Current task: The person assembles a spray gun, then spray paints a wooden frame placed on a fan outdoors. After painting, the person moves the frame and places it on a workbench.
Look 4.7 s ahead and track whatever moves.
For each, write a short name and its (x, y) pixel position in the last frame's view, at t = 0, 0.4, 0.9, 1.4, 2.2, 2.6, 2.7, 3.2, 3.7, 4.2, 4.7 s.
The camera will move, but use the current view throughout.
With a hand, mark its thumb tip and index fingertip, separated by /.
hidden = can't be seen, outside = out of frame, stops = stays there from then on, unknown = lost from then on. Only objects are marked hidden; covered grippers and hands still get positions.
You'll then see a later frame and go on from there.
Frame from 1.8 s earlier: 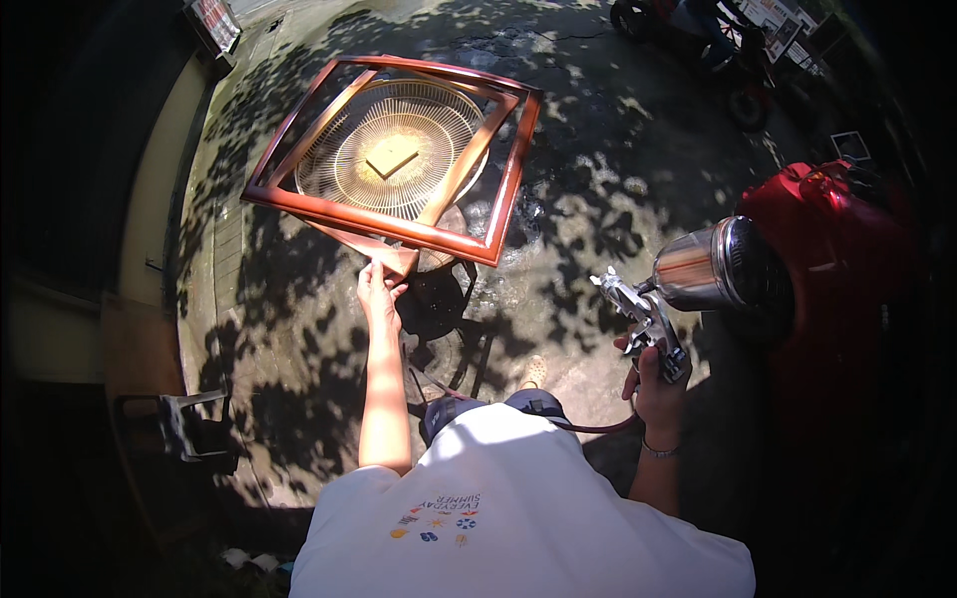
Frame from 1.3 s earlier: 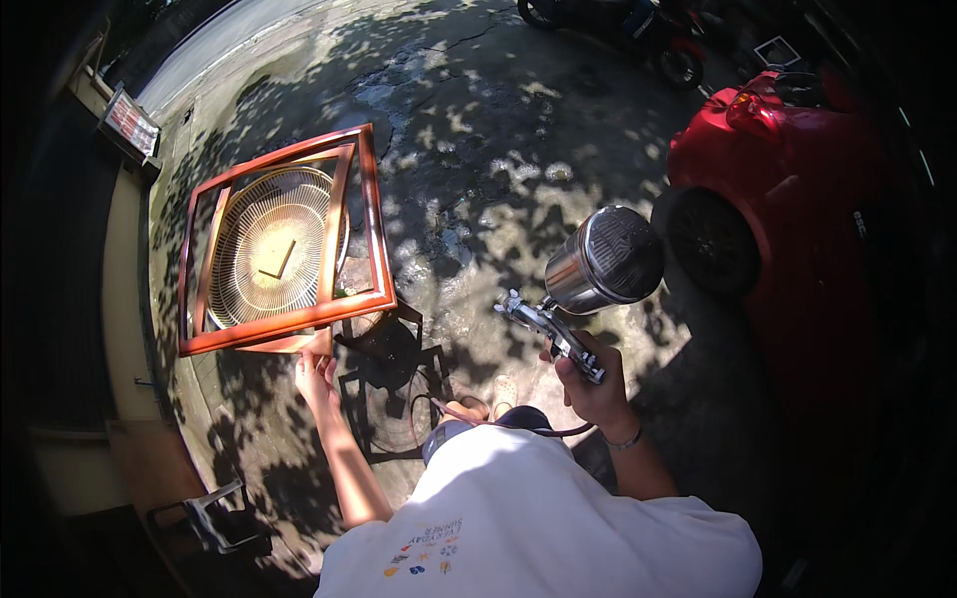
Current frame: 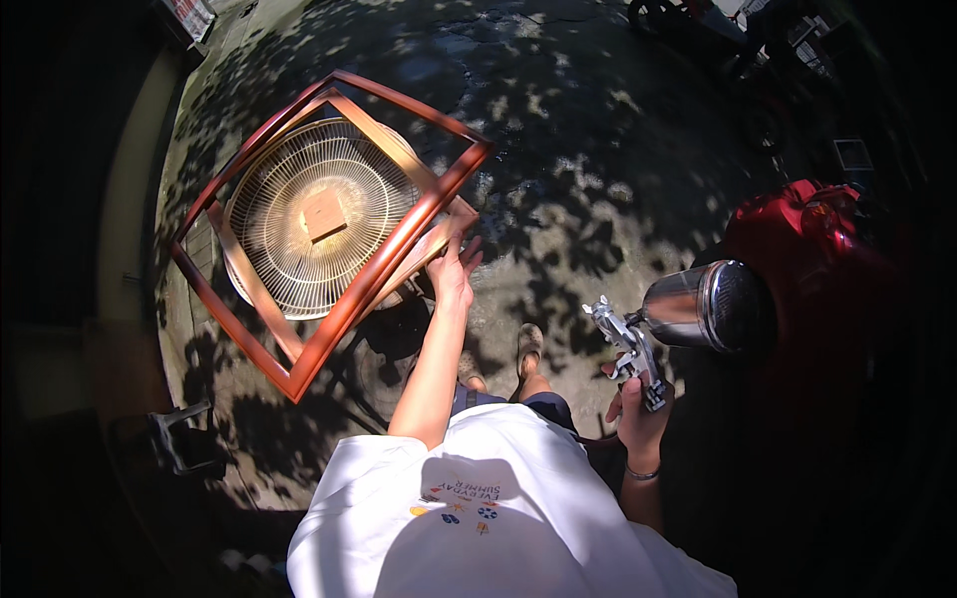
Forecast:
metal spray gun with paint cup: (653, 329) (650, 269) (668, 238) (663, 243) (673, 227) (730, 279) (723, 297) (655, 346) (458, 502) (563, 299) (622, 162)
long maroon air hose: (595, 440) (640, 381) (659, 359) (661, 364) (628, 374) (510, 470) (495, 484) (480, 511) (405, 540) (453, 497) (495, 399)
left hand: (457, 232)/(453, 226) (449, 229)/(444, 225) (439, 238)/(439, 236) (431, 250)/(433, 249) (604, 366)/(590, 392) (394, 437)/(385, 455) (363, 451)/(356, 471) (341, 474)/(341, 493) (306, 473)/(306, 493) (321, 464)/(322, 483) (345, 449)/(345, 472)
right hand: (632, 376)/(619, 366) (645, 315)/(630, 312) (668, 282)/(655, 288) (670, 286)/(658, 294) (676, 279)/(654, 251) (711, 319)/(697, 295) (701, 334)/(689, 310) (629, 378)/(620, 367) (446, 551)/(460, 533) (550, 341)/(549, 336) (602, 187)/(598, 201)

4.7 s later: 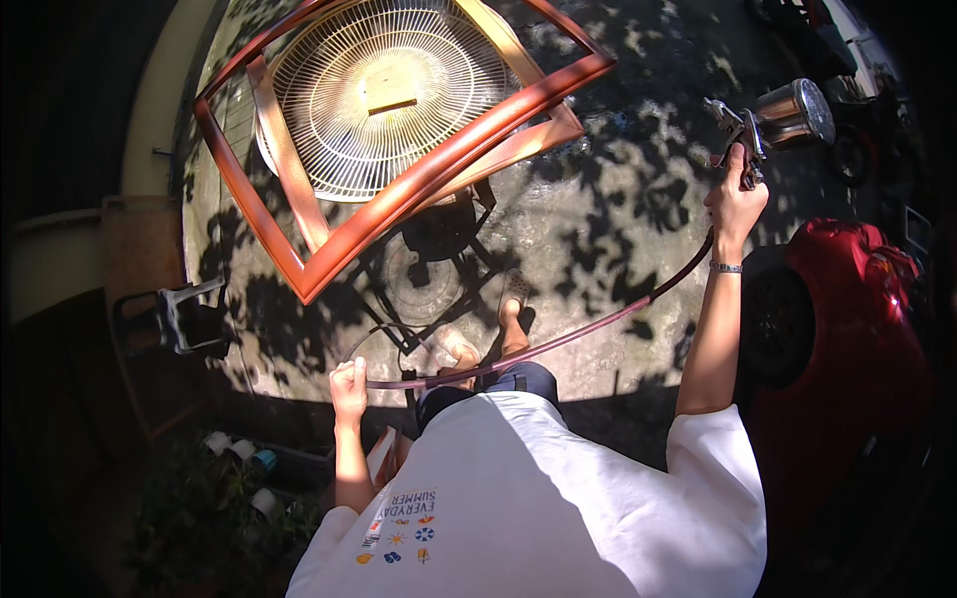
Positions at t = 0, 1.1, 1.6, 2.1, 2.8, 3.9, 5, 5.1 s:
metal spray gun with paint cup: (758, 130) (444, 436) (670, 159) (762, 95) (552, 346) (696, 49) (351, 303) (291, 282)
long maroon air hose: (553, 344) (392, 462) (469, 440) (541, 335) (403, 448) (475, 389) (359, 480) (334, 481)
left hand: (360, 358)/(355, 383) (303, 376)/(307, 393) (316, 364)/(317, 385) (337, 345)/(334, 371) (296, 332)/(297, 354) (311, 340)/(315, 364) (277, 360)/(289, 380) (260, 367)/(274, 387)
right hand: (731, 146)/(718, 159) (425, 494)/(445, 482) (644, 218)/(640, 234) (737, 114)/(728, 135) (517, 424)/(530, 417) (684, 74)/(684, 110) (363, 390)/(393, 369) (308, 379)/(343, 343)

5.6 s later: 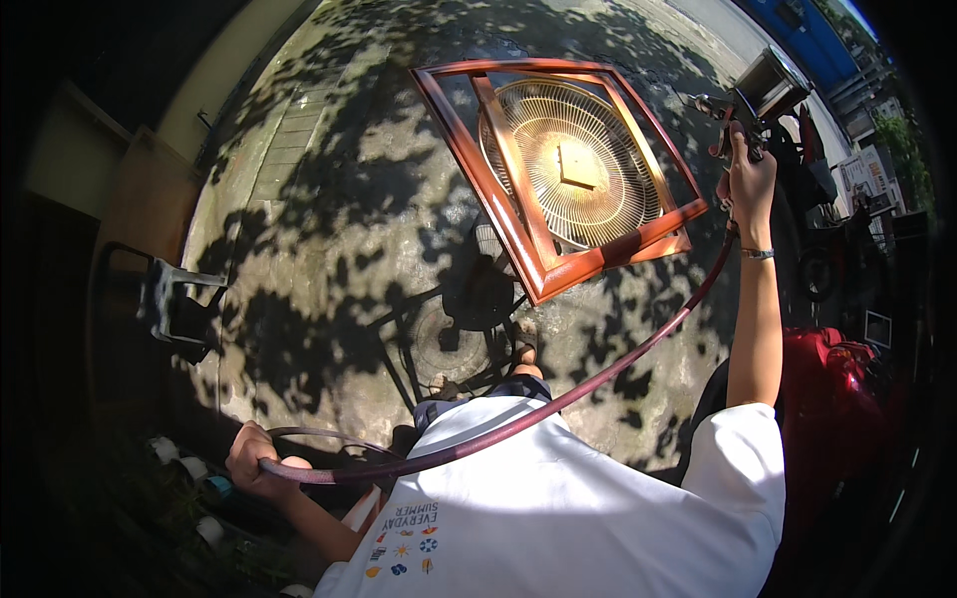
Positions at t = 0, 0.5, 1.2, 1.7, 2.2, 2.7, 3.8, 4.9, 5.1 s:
metal spray gun with paint cup: (751, 105) (620, 56) (619, 54) (675, 67) (675, 55) (543, 16) (720, 68) (470, 582) outside
long maroon air hose: (538, 414) (679, 317) (676, 294) (676, 257) (693, 271) (701, 330) (674, 276) (565, 546) outside
left hand: (299, 475)/(270, 457) (359, 562)/(322, 532) (491, 498)/(421, 519) (559, 358)/(507, 414) (502, 396)/(458, 438) (437, 548)/(397, 538) (497, 412)/(481, 444) (531, 535)/(511, 523) (549, 589)/outside
right hand: (732, 128)/(719, 148) (616, 81)/(612, 102) (613, 75)/(615, 92) (665, 80)/(669, 98) (663, 67)/(663, 88) (554, 31)/(549, 58) (710, 73)/(705, 94) (515, 578)/(501, 556) outside

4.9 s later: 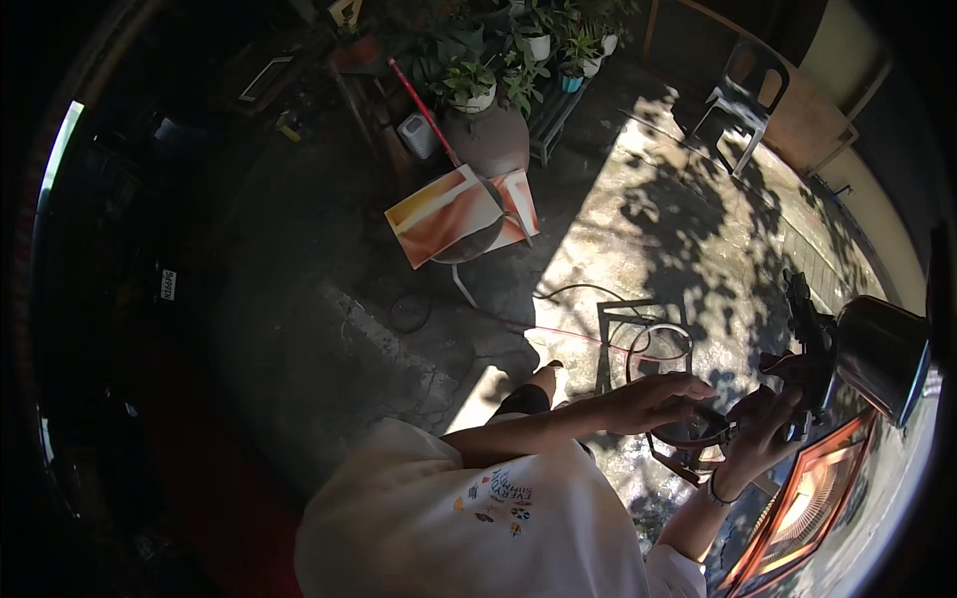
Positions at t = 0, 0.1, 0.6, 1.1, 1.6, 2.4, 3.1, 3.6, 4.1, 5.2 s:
metal spray gun with paint cup: (830, 359) (774, 281) (350, 232) (190, 204) (160, 167) (247, 64) (358, 17) (378, 23) (381, 24) (347, 18)
long maroon air hose: (680, 443) (572, 382) (276, 298) (240, 279) (162, 242) (226, 135) (293, 100) (310, 97) (313, 101) (416, 269)
left hand: (687, 409)/(702, 393) (642, 414)/(659, 363) (333, 323)/(318, 296) (191, 256)/(199, 256) (160, 203)/(164, 207) (232, 87)/(235, 91) (336, 35)/(337, 38) (356, 36)/(357, 39) (357, 38)/(361, 38) (240, 80)/(244, 84)
right hand: (796, 393)/(781, 385) (716, 324)/(696, 322) (260, 290)/(296, 254) (250, 311)/(254, 293) (305, 300)/(317, 299) (298, 282)/(298, 287) (278, 158)/(278, 163) (291, 69)/(296, 69) (288, 50)/(293, 48) (232, 95)/(246, 88)

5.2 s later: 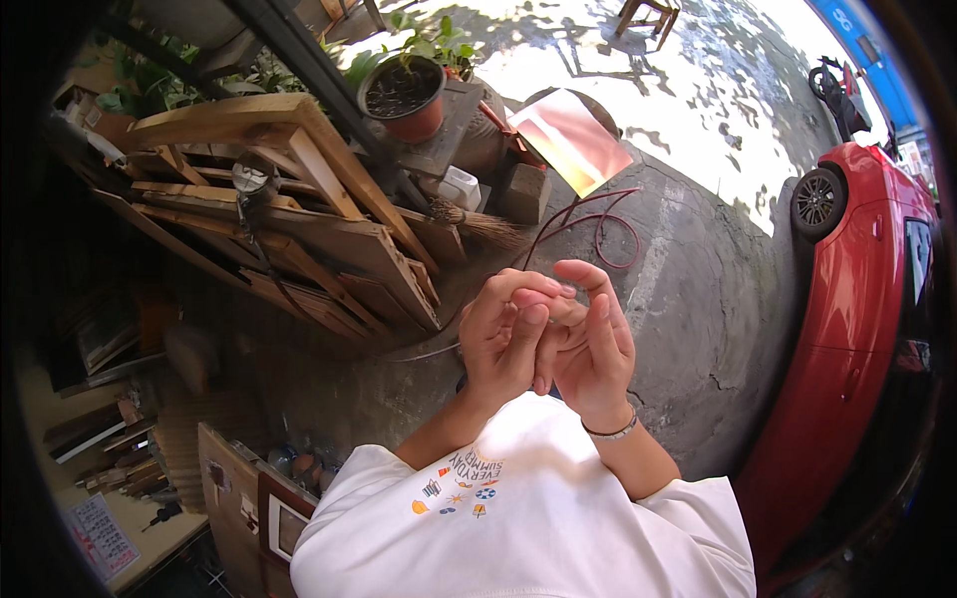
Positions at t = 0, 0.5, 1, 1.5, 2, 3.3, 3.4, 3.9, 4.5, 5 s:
glossy red-brown wooden picture frame: outside outside outside outside outside outside outside outside outside (815, 153)
left hand: (540, 306)/(548, 286) (819, 283)/(817, 281) (825, 181)/(832, 202) (793, 71)/(803, 84) outside outside outside outside (780, 31)/(753, 30) (869, 260)/(844, 246)
right hand: (616, 295)/(566, 268) (836, 302)/(817, 275) (847, 207)/(836, 197) (815, 83)/(804, 77) (792, 18)/(783, 18) outside outside outside outside (729, 30)/(729, 56)

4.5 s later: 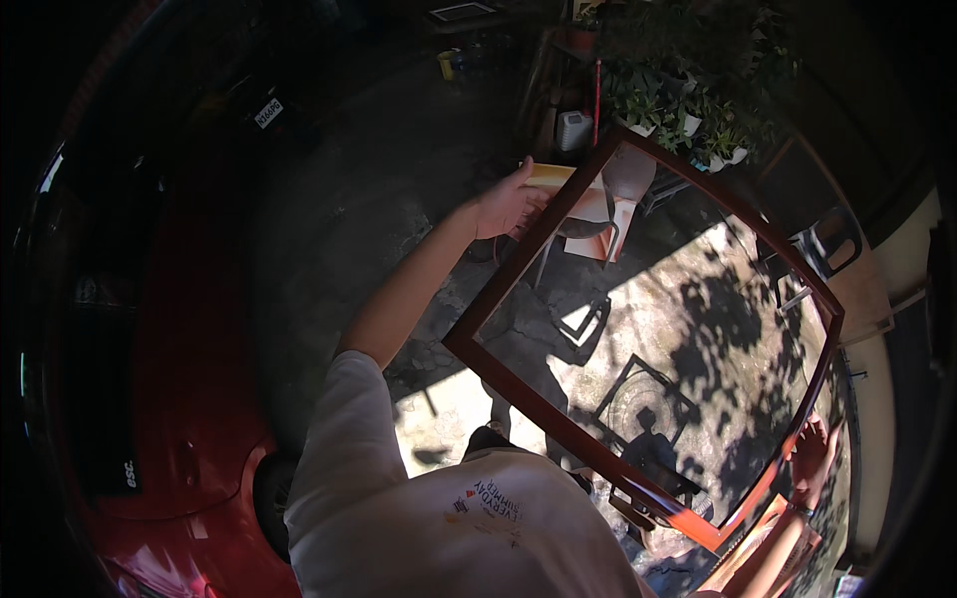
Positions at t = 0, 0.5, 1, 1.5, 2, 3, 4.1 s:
glossy red-brown wooden picture frame: (658, 336) (385, 183) (313, 123) (342, 72) (367, 32) (380, 5) outside
left hand: (527, 159)/(557, 211) (262, 186)/(296, 199) (220, 165)/(243, 172) (273, 88)/(289, 98) (310, 42)/(323, 49) (340, 11)/(350, 17) outside
right hand: (838, 417)/(808, 416) (552, 115)/(534, 142) (394, 66)/(391, 90) (413, 35)/(408, 52) (427, 7)/(421, 19) outside outside

